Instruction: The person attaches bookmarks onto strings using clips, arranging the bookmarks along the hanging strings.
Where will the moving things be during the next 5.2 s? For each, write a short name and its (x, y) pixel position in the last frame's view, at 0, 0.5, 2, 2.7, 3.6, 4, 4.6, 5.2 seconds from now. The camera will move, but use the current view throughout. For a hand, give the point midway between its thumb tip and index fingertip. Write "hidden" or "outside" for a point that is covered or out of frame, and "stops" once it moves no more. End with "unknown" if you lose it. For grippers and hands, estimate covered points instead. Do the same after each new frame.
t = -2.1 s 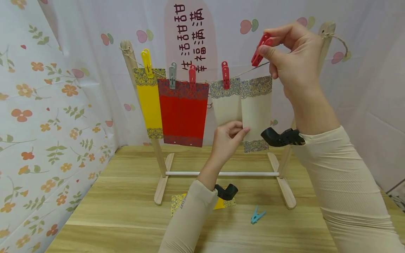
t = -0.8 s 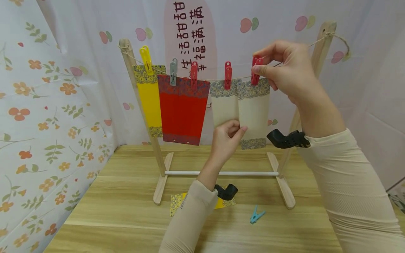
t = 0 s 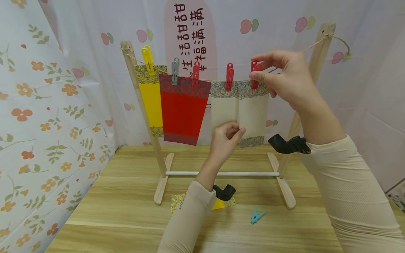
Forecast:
light blue clothespin: (257, 216) (257, 216) (257, 216) (257, 216) (260, 217) (258, 211) (255, 198) (260, 191)
left hand: (248, 130) (247, 143) (205, 189) (199, 200) (199, 203) (199, 205) stops
right hand: (254, 68) (258, 62) (270, 164) (262, 196) (269, 220) (266, 211) (259, 195) (260, 185)

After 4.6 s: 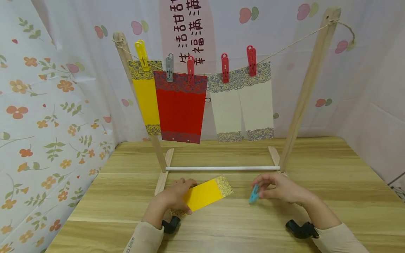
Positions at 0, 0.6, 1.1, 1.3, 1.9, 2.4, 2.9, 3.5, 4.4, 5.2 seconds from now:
yellow bookmark with patterned ends: (202, 195) (202, 195) (204, 195) (205, 197) (207, 197) (212, 193) (220, 179) (231, 170) (254, 145) (270, 127)
light blue clothespin: (254, 194) (259, 187) (259, 182) (258, 182) (263, 178) (267, 174) (272, 165) (281, 145) (284, 106) (302, 62)
left hand: (197, 200) (195, 199) (196, 198) (197, 199) (199, 198) (203, 193) (211, 183) (221, 177) (240, 159) (257, 142)
right hand: (258, 191) (260, 181) (261, 177) (261, 177) (263, 172) (268, 166) (274, 158) (285, 138) (291, 98) (314, 50)

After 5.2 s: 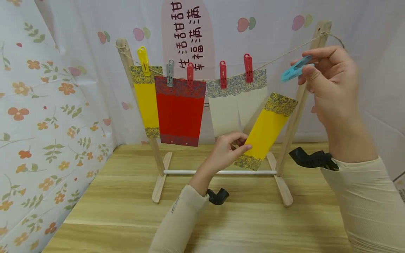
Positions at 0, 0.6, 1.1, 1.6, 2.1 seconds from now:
yellow bookmark with patterned ends: (266, 131) (273, 117) (277, 114) stops
light blue clothespin: (296, 70) (294, 46) (296, 44) (293, 55) (294, 57)
left hand: (254, 146) (262, 134) (266, 131) stops
right hand: (306, 59) (305, 30) (304, 27) (301, 39) (300, 41)

